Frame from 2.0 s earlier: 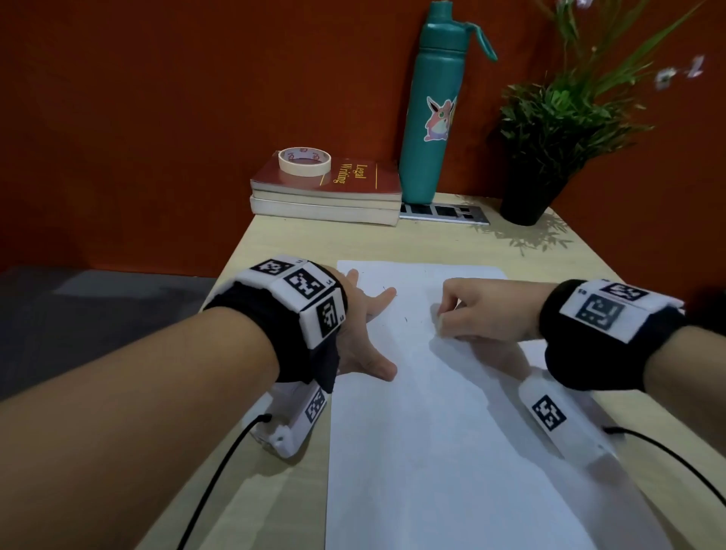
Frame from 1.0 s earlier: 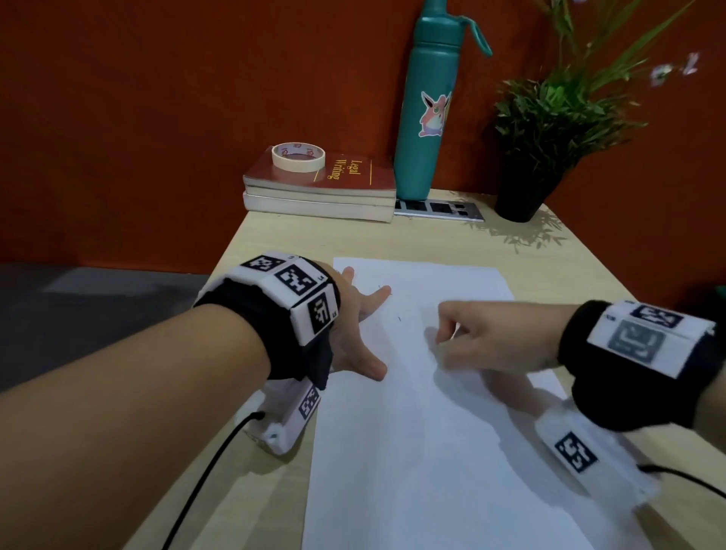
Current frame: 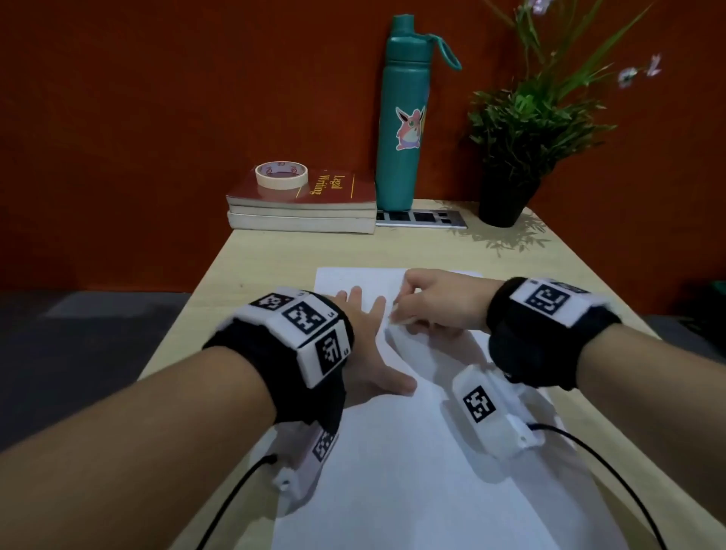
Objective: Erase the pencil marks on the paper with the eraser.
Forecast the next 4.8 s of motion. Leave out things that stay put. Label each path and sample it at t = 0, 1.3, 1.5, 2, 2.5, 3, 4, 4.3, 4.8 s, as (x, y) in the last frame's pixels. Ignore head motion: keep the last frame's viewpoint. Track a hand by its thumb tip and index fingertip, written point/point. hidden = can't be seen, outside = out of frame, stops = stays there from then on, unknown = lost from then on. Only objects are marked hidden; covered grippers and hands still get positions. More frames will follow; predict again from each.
small white eraser: (394, 319) (459, 305) (462, 309) (449, 333) (462, 343) (454, 364) (449, 335) (465, 324) (475, 306)
left hand: (412, 387)/(381, 293) (426, 393)/(394, 295) (505, 418)/(500, 351) (454, 391)/(451, 299) (459, 392)/(447, 301) (460, 404)/(447, 301) (466, 401)/(437, 296) (463, 400)/(431, 293) (511, 446)/(501, 356)
right hand: (390, 313)/(404, 311) (456, 297)/(476, 314) (454, 302)/(481, 321) (456, 332)/(461, 326) (463, 343)/(473, 335) (456, 364)/(471, 360) (442, 346)/(453, 343) (467, 318)/(475, 318) (481, 297)/(489, 300)

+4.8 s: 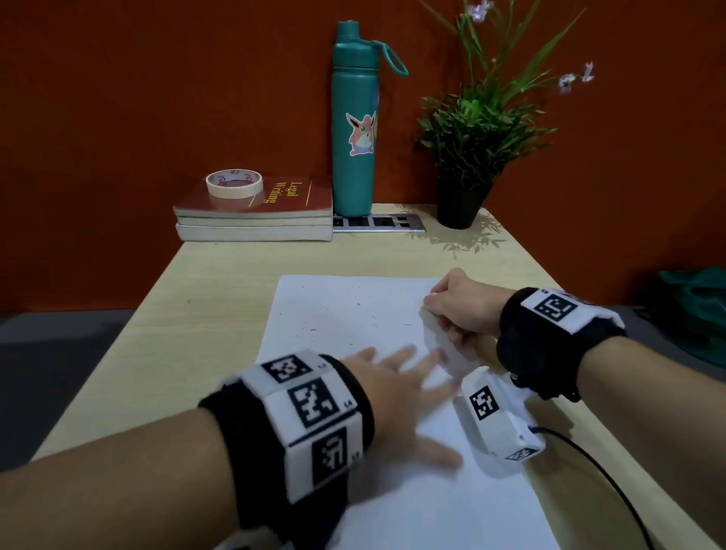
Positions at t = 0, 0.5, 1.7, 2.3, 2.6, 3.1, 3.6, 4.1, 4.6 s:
small white eraser: (428, 311) (432, 308) (331, 353) (309, 369) (302, 380) (314, 399) (330, 391) (407, 338) (349, 344)
left hand: (459, 450)/(453, 359) (444, 369)/(416, 310) (314, 453)/(325, 324) (317, 453)/(325, 326) (317, 453)/(326, 327) (317, 455)/(324, 323) (314, 459)/(325, 324) (398, 500)/(408, 375) (350, 433)/(321, 319)
right hand: (434, 301)/(440, 304) (435, 306)/(436, 310) (326, 362)/(350, 368) (312, 374)/(327, 379) (307, 375)/(318, 375) (320, 390)/(331, 388) (331, 397)/(347, 394) (396, 326)/(423, 345) (337, 337)/(352, 347)

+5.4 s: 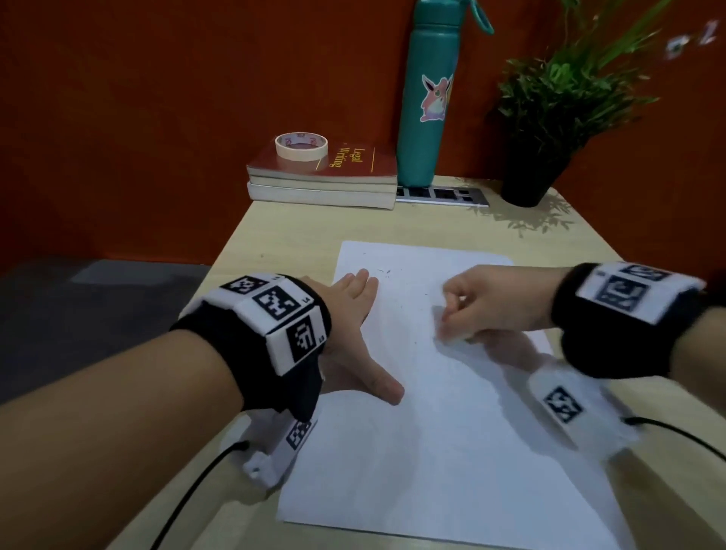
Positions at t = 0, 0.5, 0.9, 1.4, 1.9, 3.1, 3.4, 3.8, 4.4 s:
small white eraser: (441, 325) (488, 330) (420, 318) (447, 332) (488, 340) (489, 293) (471, 295) (413, 348) (423, 331)
left hand: (403, 396)/(374, 275) (405, 398)/(377, 274) (401, 395)/(375, 272) (400, 398)/(375, 274) (399, 398)/(375, 273) (507, 370)/(492, 318) (420, 393)/(405, 293) (416, 420)/(417, 306) (418, 415)/(420, 299)
right hand: (436, 342)/(456, 328) (486, 348)/(502, 334) (410, 320)/(426, 311) (438, 337)/(461, 329) (469, 343)/(490, 331) (480, 274)/(494, 285) (458, 288)/(468, 288) (405, 351)/(417, 349) (418, 342)/(429, 338)

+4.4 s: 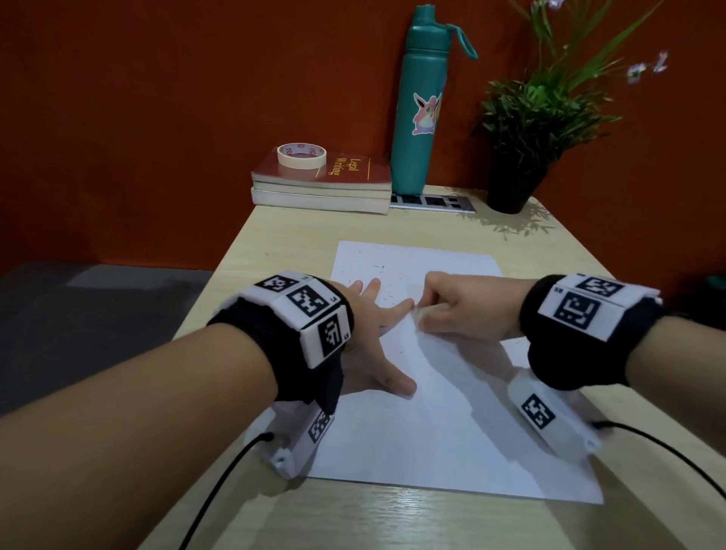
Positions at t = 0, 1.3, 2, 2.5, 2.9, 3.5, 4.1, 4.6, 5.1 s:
small white eraser: (419, 319) (432, 354) (455, 350) (471, 341) (477, 309) (480, 309) (449, 320) (448, 334) (472, 319)
left hand: (414, 394)/(414, 293) (417, 392)/(423, 296) (415, 390)/(420, 294) (420, 392)/(429, 291) (419, 383)/(422, 291) (516, 430)/(502, 374) (428, 401)/(409, 305) (426, 404)/(408, 306) (519, 446)/(518, 362)
right hand: (414, 328)/(423, 326) (433, 352)/(446, 344) (454, 346)/(468, 339) (461, 350)/(477, 345) (474, 303)/(500, 323) (476, 303)/(501, 319) (444, 333)/(457, 325) (444, 345)/(460, 341) (464, 319)/(499, 335)

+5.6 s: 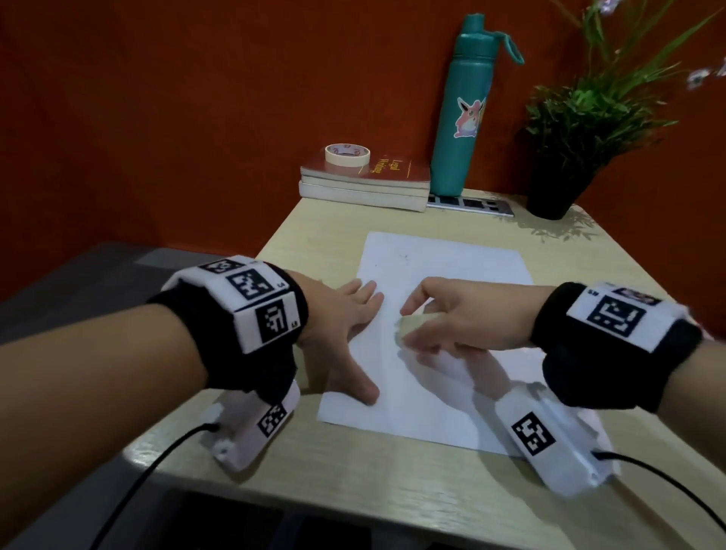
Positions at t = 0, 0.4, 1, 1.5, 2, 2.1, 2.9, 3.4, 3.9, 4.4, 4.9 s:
small white eraser: (412, 325) (395, 326) (400, 346) (408, 341) (413, 345) (424, 344) (435, 324) (436, 333) (447, 335) (456, 335) (478, 315)
left hand: (379, 399)/(385, 290) (382, 399)/(391, 291) (381, 404)/(400, 295) (389, 410)/(402, 299) (391, 399)/(397, 293) (392, 399)/(398, 293) (391, 401)/(398, 294) (389, 404)/(397, 295) (391, 402)/(401, 293) (386, 404)/(403, 295) (411, 407)/(419, 296)
right hand: (409, 337)/(414, 328) (389, 340)/(397, 330) (392, 355)/(394, 341) (397, 348)/(401, 335) (407, 353)/(417, 342) (410, 355)/(422, 343) (423, 339)/(435, 328) (424, 345)/(437, 334) (437, 349)/(446, 338) (447, 349)/(457, 337) (474, 320)/(508, 335)

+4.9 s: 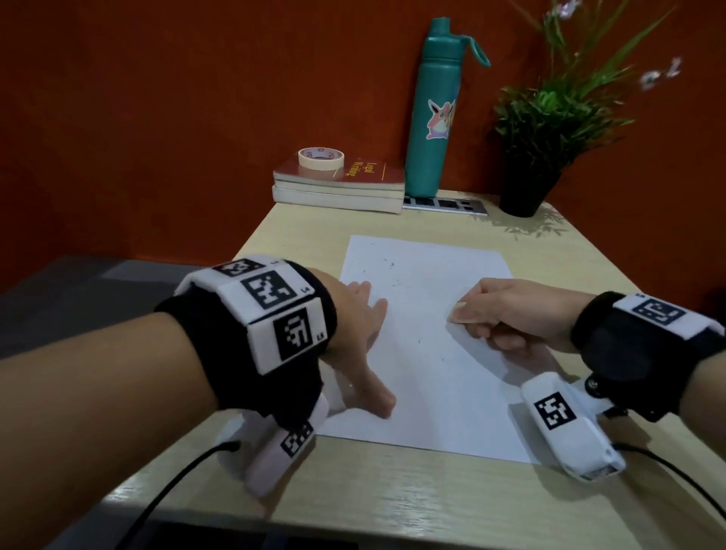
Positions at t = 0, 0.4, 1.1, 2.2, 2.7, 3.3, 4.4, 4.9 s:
small white eraser: (456, 314) (458, 322) (441, 358) (448, 351) (450, 363) (470, 339) (503, 372) (466, 351)
left hand: (393, 412)/(397, 298) (437, 368)/(405, 302) (436, 417)/(434, 308) (441, 414)/(442, 312) (440, 414)/(446, 316) (444, 414)/(448, 308) (439, 410)/(449, 307) (436, 412)/(447, 308)
right hand: (452, 320)/(487, 333) (453, 321)/(489, 330) (431, 368)/(438, 354) (439, 363)/(448, 350) (447, 373)/(453, 360) (462, 357)/(471, 345) (495, 376)/(507, 363) (451, 347)/(474, 339)

